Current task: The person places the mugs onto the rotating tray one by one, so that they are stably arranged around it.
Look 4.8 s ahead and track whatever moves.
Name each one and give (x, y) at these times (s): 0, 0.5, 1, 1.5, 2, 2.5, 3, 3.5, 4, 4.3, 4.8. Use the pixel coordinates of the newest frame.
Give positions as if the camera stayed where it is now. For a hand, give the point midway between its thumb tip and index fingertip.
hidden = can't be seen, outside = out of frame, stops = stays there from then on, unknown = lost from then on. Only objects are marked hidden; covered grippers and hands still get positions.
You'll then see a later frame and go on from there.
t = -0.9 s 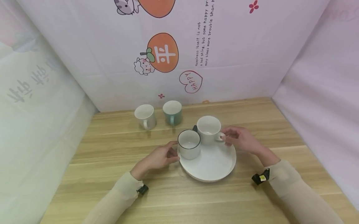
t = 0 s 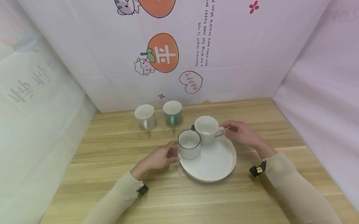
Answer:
left hand: (183, 150) (183, 150) (183, 150) (183, 150) (182, 150) (181, 149) (179, 148) (173, 144) (167, 140) (161, 137) (154, 134)
right hand: (225, 130) (226, 129) (225, 126) (225, 126) (227, 126) (230, 128) (232, 129) (232, 131) (232, 134) stops

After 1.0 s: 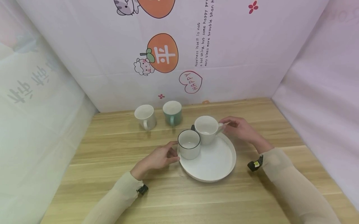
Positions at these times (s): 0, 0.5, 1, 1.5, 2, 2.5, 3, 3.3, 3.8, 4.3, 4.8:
left hand: (183, 150) (183, 150) (182, 150) (180, 149) (179, 148) (173, 144) (166, 140) (161, 137) (154, 134) (148, 132) (145, 129)
right hand: (224, 126) (225, 126) (227, 126) (229, 127) (231, 129) (232, 131) (231, 133) (231, 135) (230, 135) (230, 136) (232, 138)

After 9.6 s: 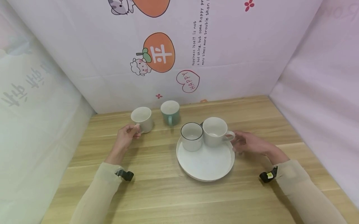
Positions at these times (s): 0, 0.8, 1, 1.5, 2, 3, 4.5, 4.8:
white mug: (142, 120) (144, 122) (145, 122) (149, 122) (154, 123) (169, 128) (202, 142) (206, 144)
left hand: (142, 127) (143, 131) (144, 132) (146, 134) (150, 137) (161, 143) (192, 157) (195, 158)

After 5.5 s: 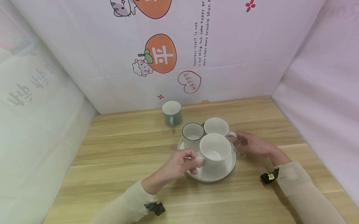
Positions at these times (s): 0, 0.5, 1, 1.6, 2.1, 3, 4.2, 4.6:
white mug: (215, 150) (216, 153) (218, 156) (220, 154) (220, 154) (225, 156) stops
left hand: (204, 164) (206, 166) (208, 167) (210, 166) (207, 166) (223, 178) (230, 176) (224, 169)

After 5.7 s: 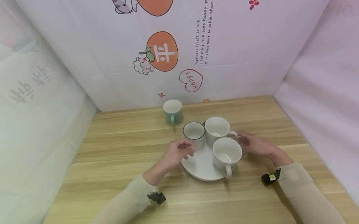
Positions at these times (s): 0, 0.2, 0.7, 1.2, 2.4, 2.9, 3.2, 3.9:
left hand: (199, 148) (194, 145) (185, 139) (178, 132) (174, 121) (176, 121) (173, 121) (172, 120)

